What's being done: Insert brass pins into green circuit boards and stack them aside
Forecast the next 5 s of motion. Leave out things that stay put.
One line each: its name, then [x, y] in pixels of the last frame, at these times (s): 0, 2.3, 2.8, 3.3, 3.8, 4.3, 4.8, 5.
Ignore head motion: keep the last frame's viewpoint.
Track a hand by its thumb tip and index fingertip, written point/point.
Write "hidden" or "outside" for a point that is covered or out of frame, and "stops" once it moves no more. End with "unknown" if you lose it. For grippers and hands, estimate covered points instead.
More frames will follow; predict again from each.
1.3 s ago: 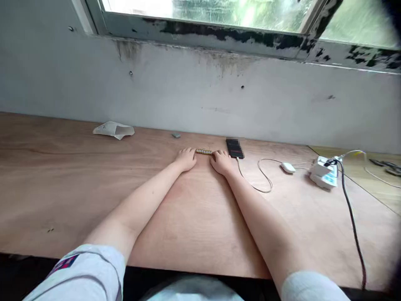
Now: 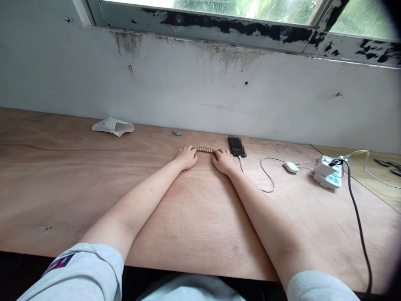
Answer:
green circuit board: hidden [58, 146] [65, 149] [73, 152] [190, 158] [200, 161] stops

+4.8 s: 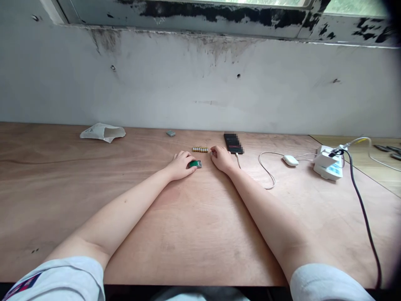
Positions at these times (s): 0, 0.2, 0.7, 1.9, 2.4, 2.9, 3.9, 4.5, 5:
small brass pin: [209, 150] [209, 151] [209, 151] [203, 156] [200, 162] [200, 162] hidden hidden hidden
right hand: [213, 154]/[210, 151] [211, 155]/[208, 150] [211, 155]/[208, 150] [204, 159]/[199, 155] [201, 159]/[200, 158] [201, 160]/[199, 159] [200, 158]/[199, 153] [199, 159]/[205, 150] [199, 161]/[201, 156]

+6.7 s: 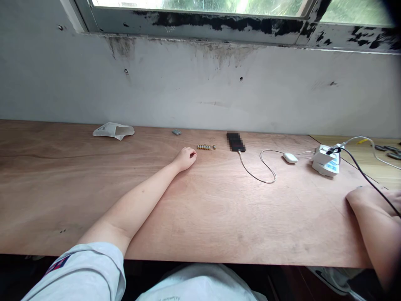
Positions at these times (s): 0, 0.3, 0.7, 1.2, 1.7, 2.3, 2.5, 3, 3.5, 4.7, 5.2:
green circuit board: [333, 186] [363, 191] [363, 191] [363, 191] hidden hidden hidden hidden hidden hidden hidden
green circuit board: hidden [54, 161] [54, 161] [54, 161] [54, 161] [81, 156] [91, 155] [110, 151] [202, 156] stops
left hand: [196, 154]/[197, 158] [196, 155]/[197, 158] [195, 156]/[197, 157] [146, 147]/[145, 144] [86, 166]/[69, 158] [84, 161]/[69, 161] [86, 158]/[72, 162] [117, 152]/[106, 153] [205, 159]/[202, 155] stops

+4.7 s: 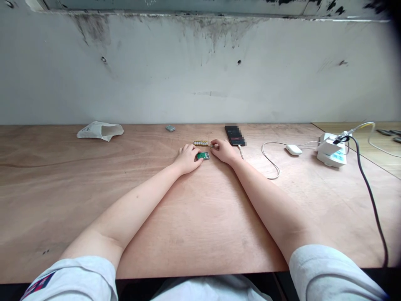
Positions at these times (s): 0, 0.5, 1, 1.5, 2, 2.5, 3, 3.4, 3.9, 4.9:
small brass pin: [212, 146] [208, 148] [208, 147] [207, 147] [207, 145] [203, 148] [203, 149] [204, 150] [202, 151] hidden
right hand: [214, 149]/[210, 144] [212, 150]/[207, 149] [211, 147]/[204, 141] [207, 145]/[207, 142] [206, 143]/[207, 142] [204, 148]/[200, 149] [204, 149]/[201, 151] [206, 149]/[200, 150] [204, 151]/[198, 152] [205, 152]/[201, 145]

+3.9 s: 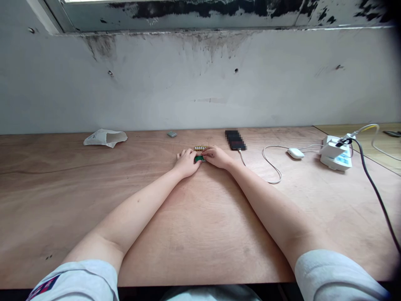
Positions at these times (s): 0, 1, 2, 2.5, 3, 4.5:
green circuit board: [199, 159] [199, 159] [247, 196] [341, 184] hidden [380, 187]
left hand: [201, 161]/[199, 156] [202, 161]/[202, 157] [180, 149]/[183, 150] [181, 149]/[183, 151] [181, 150]/[183, 152] [167, 151]/[168, 147]
right hand: [204, 156]/[199, 157] [206, 157]/[202, 150] [253, 195]/[239, 190] [325, 175]/[338, 185] [337, 169]/[333, 174] [210, 151]/[206, 148]

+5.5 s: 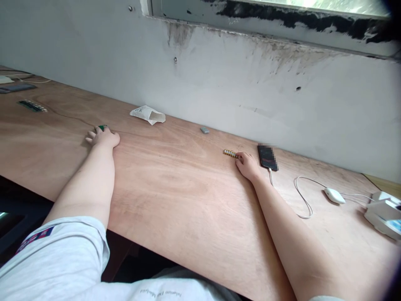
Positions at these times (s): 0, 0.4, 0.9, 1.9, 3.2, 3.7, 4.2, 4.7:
green circuit board: [102, 128] [114, 131] [165, 135] [237, 162] stops
small brass pin: hidden hidden hidden [242, 154] [234, 158] [234, 159] stops
left hand: [118, 135]/[106, 130] [118, 136]/[112, 132] [165, 138]/[164, 133] [228, 164]/[228, 161] stops
right hand: [238, 160]/[235, 155] [239, 160]/[236, 155] [238, 158]/[235, 155] [245, 152]/[241, 151] [234, 158]/[230, 158] [234, 157]/[232, 158] [236, 153]/[234, 156] [235, 153]/[238, 150]

